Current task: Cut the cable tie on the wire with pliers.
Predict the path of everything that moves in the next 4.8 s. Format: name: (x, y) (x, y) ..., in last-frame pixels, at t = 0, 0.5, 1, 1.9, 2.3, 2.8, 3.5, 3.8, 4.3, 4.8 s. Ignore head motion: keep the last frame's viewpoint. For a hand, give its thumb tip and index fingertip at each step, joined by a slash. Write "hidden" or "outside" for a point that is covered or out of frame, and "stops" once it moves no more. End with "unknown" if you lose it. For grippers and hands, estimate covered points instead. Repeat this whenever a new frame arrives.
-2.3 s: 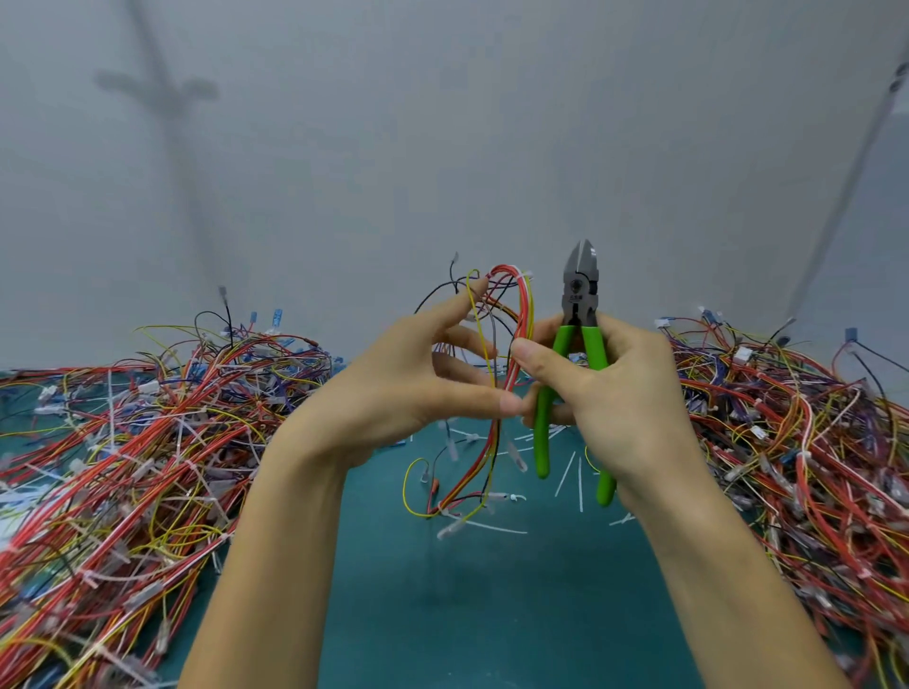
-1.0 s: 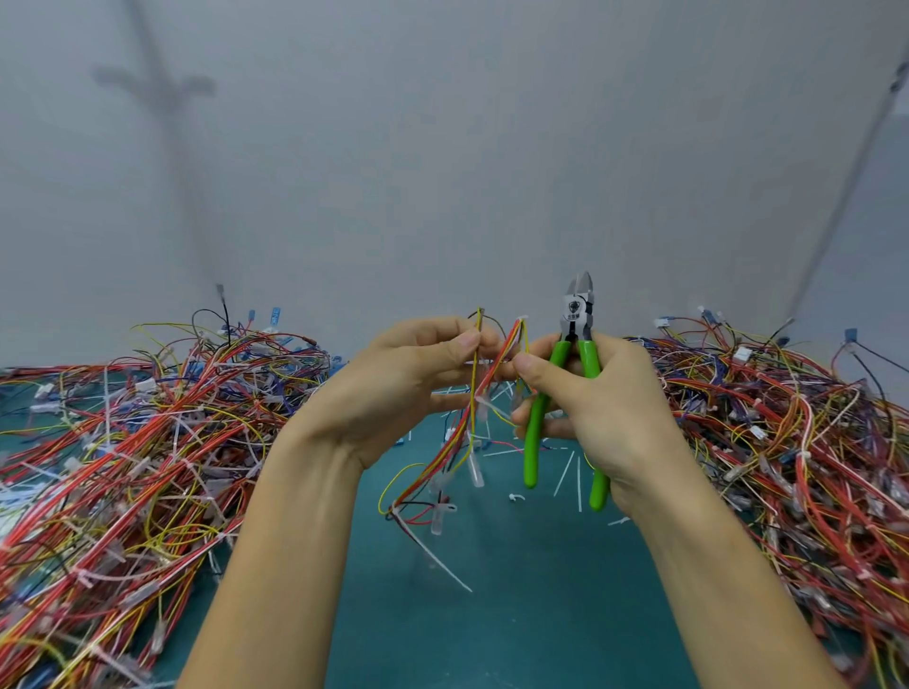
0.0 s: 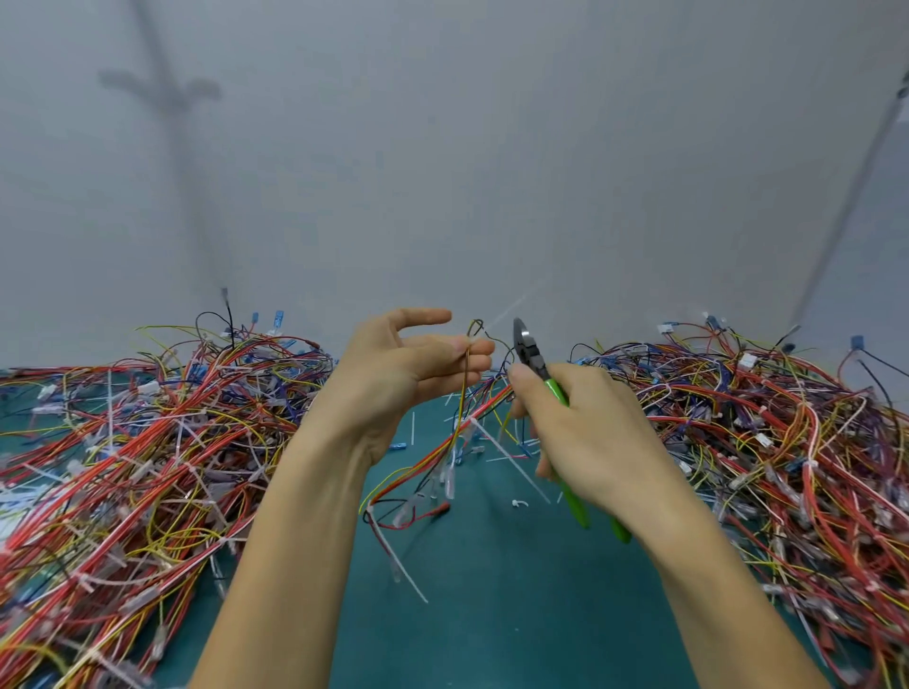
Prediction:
green-handled cutting pliers: (551, 395) (534, 388) (536, 385) (545, 410) (562, 420) (558, 408) (579, 381) (569, 381) (556, 440) (542, 528)
red, yellow and black wire bundle: (462, 426) (463, 431) (468, 434) (471, 442) (479, 480) (483, 497) (503, 477) (497, 485) (466, 470) (483, 494)
left hand: (465, 340)/(452, 314) (481, 328)/(461, 307) (494, 328)/(467, 313) (492, 329)/(463, 313) (450, 324)/(456, 313) (492, 431)/(491, 444) (523, 459)/(518, 443) (511, 462)/(511, 457) (478, 453)/(463, 443) (501, 487)/(483, 478)
right hand: (512, 357)/(524, 418) (516, 351)/(515, 423) (514, 351)/(522, 421) (518, 347)/(526, 431) (499, 415)/(536, 457) (527, 408)/(544, 427) (545, 362)/(553, 389) (533, 356)/(535, 384) (548, 415)/(538, 470) (544, 511)/(545, 560)

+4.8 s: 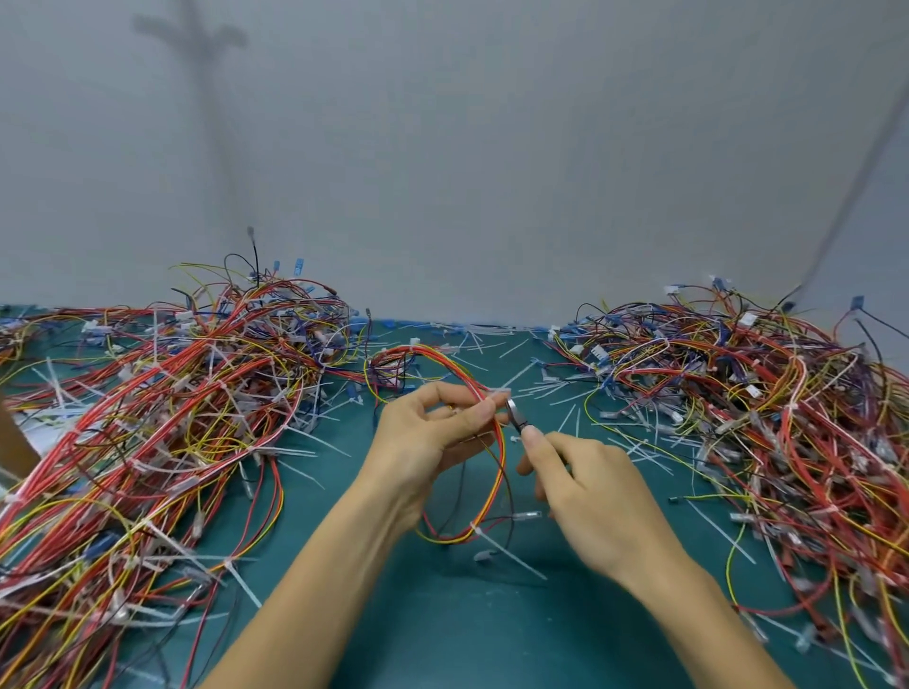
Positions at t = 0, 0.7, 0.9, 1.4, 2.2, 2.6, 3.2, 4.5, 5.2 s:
green-handled cutting pliers: (531, 443) (544, 446) (538, 451) (535, 454) (544, 491) (545, 483) (563, 466) (591, 453) (603, 444)
red, yellow and black wire bundle: (480, 412) (493, 411) (495, 411) (493, 413) (500, 417) (497, 412) (510, 422) (546, 418) (551, 410)
left hand: (496, 404)/(480, 400) (507, 412)/(504, 403) (506, 415)/(504, 408) (504, 416)/(504, 409) (508, 421)/(514, 411) (502, 414)/(508, 401) (468, 423)/(510, 395) (460, 390)/(454, 380) (494, 402)/(504, 440)
right hand: (533, 424)/(533, 475) (545, 430)/(538, 491) (541, 431)/(531, 497) (532, 432)/(526, 501) (534, 432)/(533, 512) (536, 425)/(528, 501) (517, 452)/(522, 471) (545, 437)/(548, 441) (552, 427)/(562, 435)

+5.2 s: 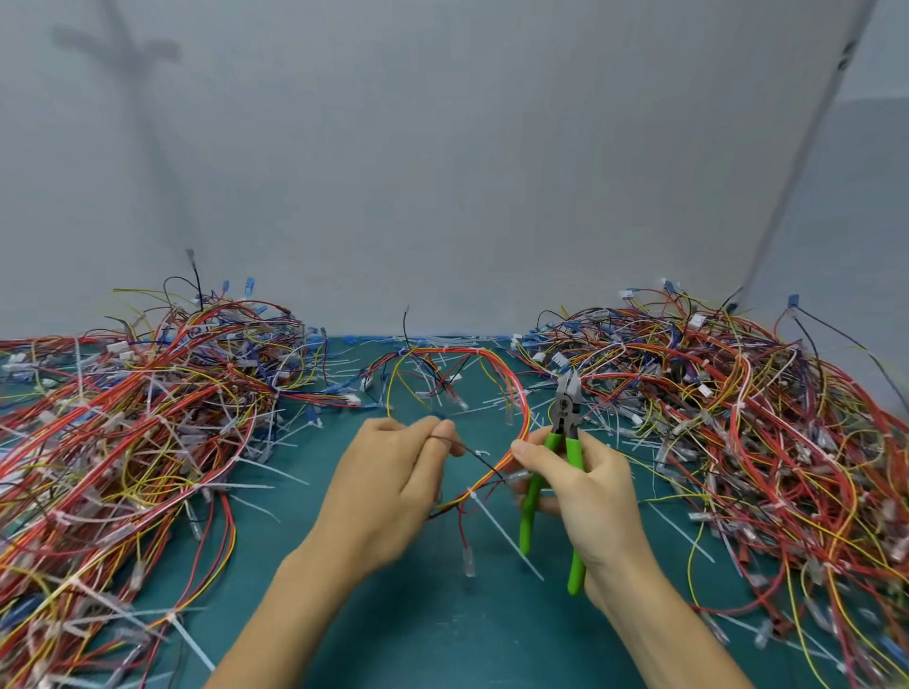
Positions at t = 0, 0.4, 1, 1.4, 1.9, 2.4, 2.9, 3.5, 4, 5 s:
green-handled cutting pliers: (561, 457) (567, 456) (565, 459) (543, 471) (477, 487) (488, 506) (481, 481) stops
red, yellow and black wire bundle: (508, 426) (508, 427) (505, 425) (456, 413) (448, 412) stops
left hand: (450, 423)/(463, 459) (479, 476)/(496, 458) (504, 486)/(499, 491) (458, 437)/(464, 442) (450, 427)/(457, 426) (442, 422)/(455, 417) (445, 422)/(460, 420) (446, 424)/(454, 417) (446, 420)/(454, 414) (455, 427)/(463, 422)
right hand: (512, 443)/(521, 450) (514, 440)/(519, 446) (521, 431)/(519, 434) (514, 436)/(523, 462) (482, 458)/(486, 516) (484, 450)/(476, 505) (483, 452)/(480, 510) (482, 451)/(482, 510) (487, 454)/(485, 511) (487, 459)/(496, 506)

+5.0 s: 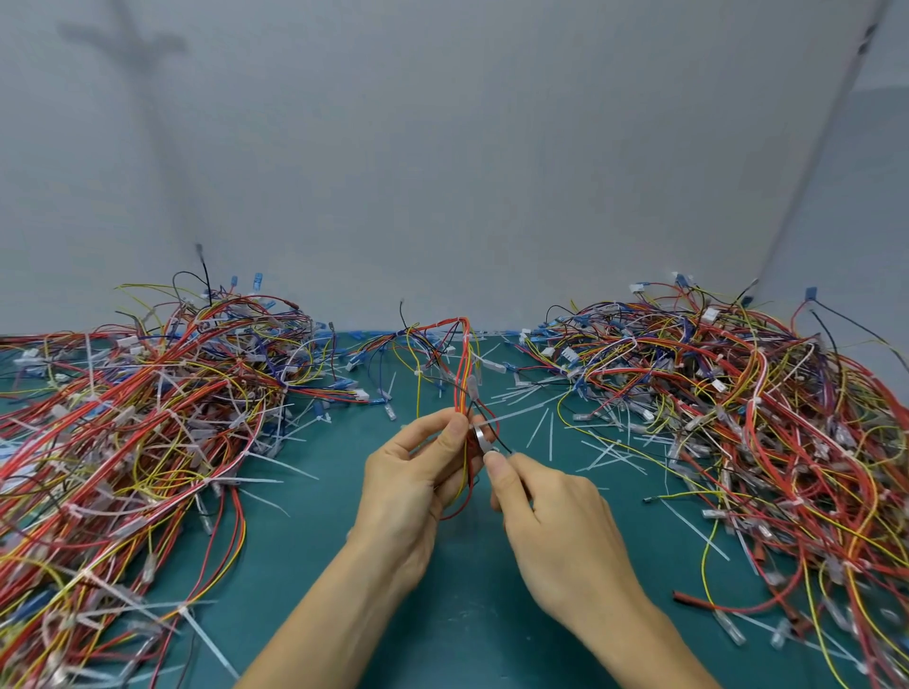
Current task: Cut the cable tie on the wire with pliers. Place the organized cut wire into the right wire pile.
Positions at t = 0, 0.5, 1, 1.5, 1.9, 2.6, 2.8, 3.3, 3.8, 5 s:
green-handled cutting pliers: (497, 476) (503, 473) (513, 487) (584, 474) (602, 460) (640, 499) stops
red, yellow and black wire bundle: (460, 401) (461, 400) (463, 402) (483, 415) (504, 426) (474, 418) (471, 413) (481, 461) (504, 458) (436, 475)
left hand: (464, 422)/(472, 417) (463, 424)/(470, 417) (467, 426)/(476, 419) (478, 454)/(471, 458) (437, 423)/(418, 408) (412, 477)/(451, 439) (404, 460)/(462, 439) (386, 499)/(424, 518) (372, 489)/(438, 476) (444, 413)/(462, 370)
right hand: (498, 455)/(506, 502) (498, 450)/(507, 504) (497, 443)/(501, 507) (563, 409)/(550, 465) (568, 434)/(566, 464) (572, 456)/(608, 455) (562, 446)/(596, 439) (480, 385)/(470, 405) (489, 373)/(481, 378) (436, 481)/(435, 471)

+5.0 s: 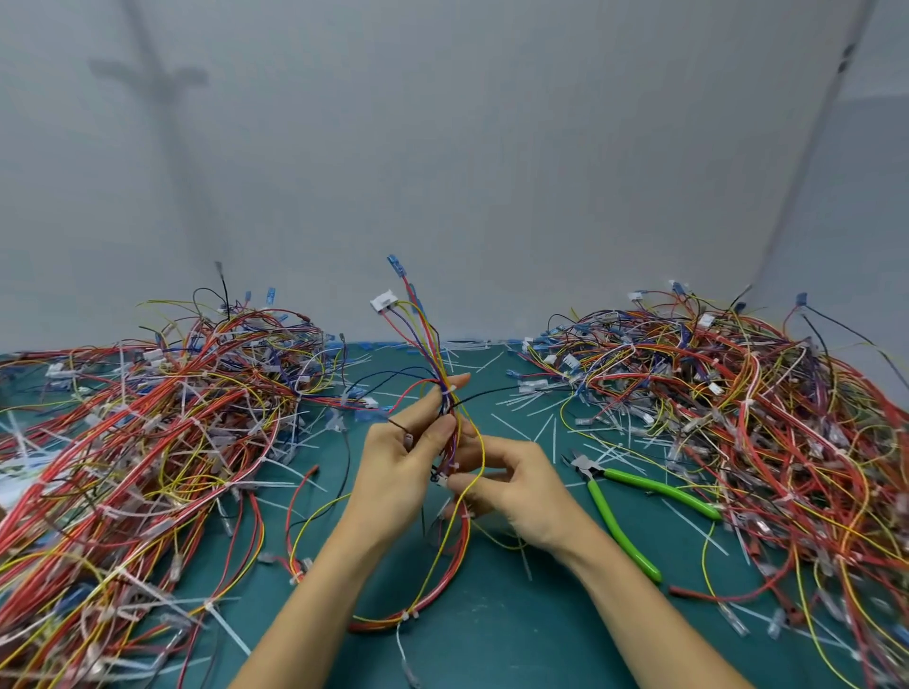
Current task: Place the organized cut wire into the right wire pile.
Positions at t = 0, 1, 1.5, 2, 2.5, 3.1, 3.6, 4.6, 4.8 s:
red, yellow and black wire bundle: (445, 476) (525, 451) (478, 414) (420, 433) (467, 396) (436, 455) (439, 454) (566, 468) (589, 438)
left hand: (451, 417)/(468, 376) (489, 515)/(472, 488) (454, 452)/(459, 444) (414, 407)/(412, 392) (370, 380)/(401, 388) (377, 377)/(390, 363) (438, 419)/(444, 373) (497, 459)/(518, 413) (486, 453)/(493, 400)
right hand: (445, 482)/(444, 472) (554, 387)/(550, 370) (549, 380)/(528, 365) (431, 485)/(421, 464) (490, 420)/(470, 411) (452, 495)/(445, 492) (482, 421)/(481, 383) (561, 376)/(534, 369) (590, 337)/(552, 325)

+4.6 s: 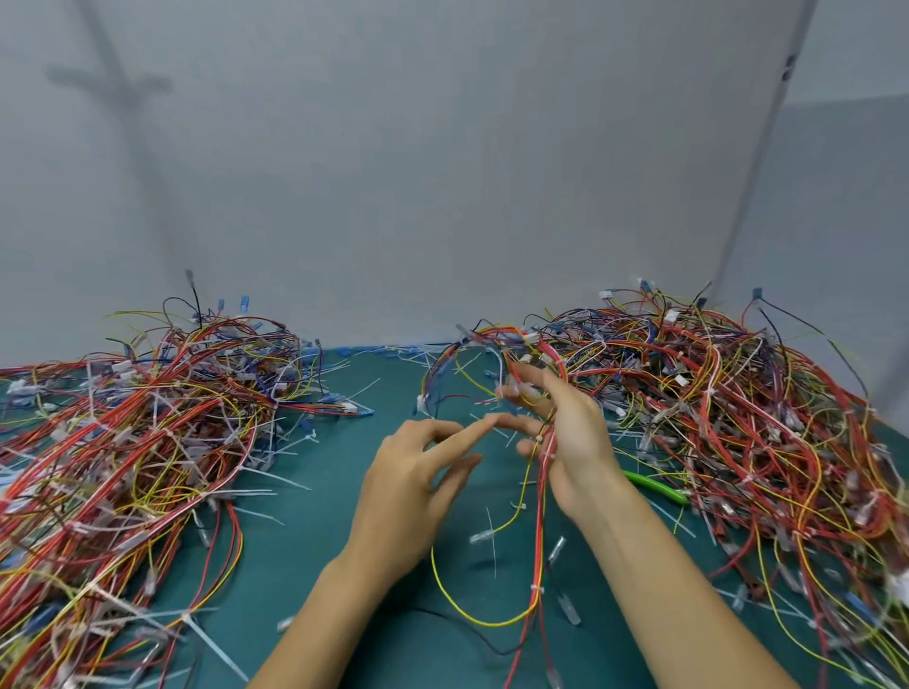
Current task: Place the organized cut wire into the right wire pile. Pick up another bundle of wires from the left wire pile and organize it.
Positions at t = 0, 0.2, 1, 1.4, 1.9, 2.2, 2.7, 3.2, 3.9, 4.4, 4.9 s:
red, yellow and black wire bundle: (540, 462) (561, 431) (617, 413) (623, 412) (634, 414) stops
red wire bundle with white ties: hidden hidden hidden hidden hidden hidden hidden hidden (295, 425) (342, 493) (382, 466)
left hand: (474, 456)/(491, 410) (462, 450)/(468, 398) (426, 446)/(423, 406) (422, 443)/(416, 413) (403, 440)/(397, 412) (323, 435)/(310, 406) (293, 417)/(259, 400) (212, 395)/(174, 378) (400, 332)/(399, 337) (438, 433)/(442, 447) (278, 361)/(281, 347)
right hand: (533, 372)/(507, 367) (559, 334)/(522, 323) (478, 476)/(507, 432) (584, 440)/(585, 436) (493, 406)/(513, 400) (421, 457)/(445, 432) (418, 471)/(434, 445) (414, 475)/(429, 460) (442, 401)/(419, 399) (446, 423)/(444, 427) (451, 414)/(453, 416)

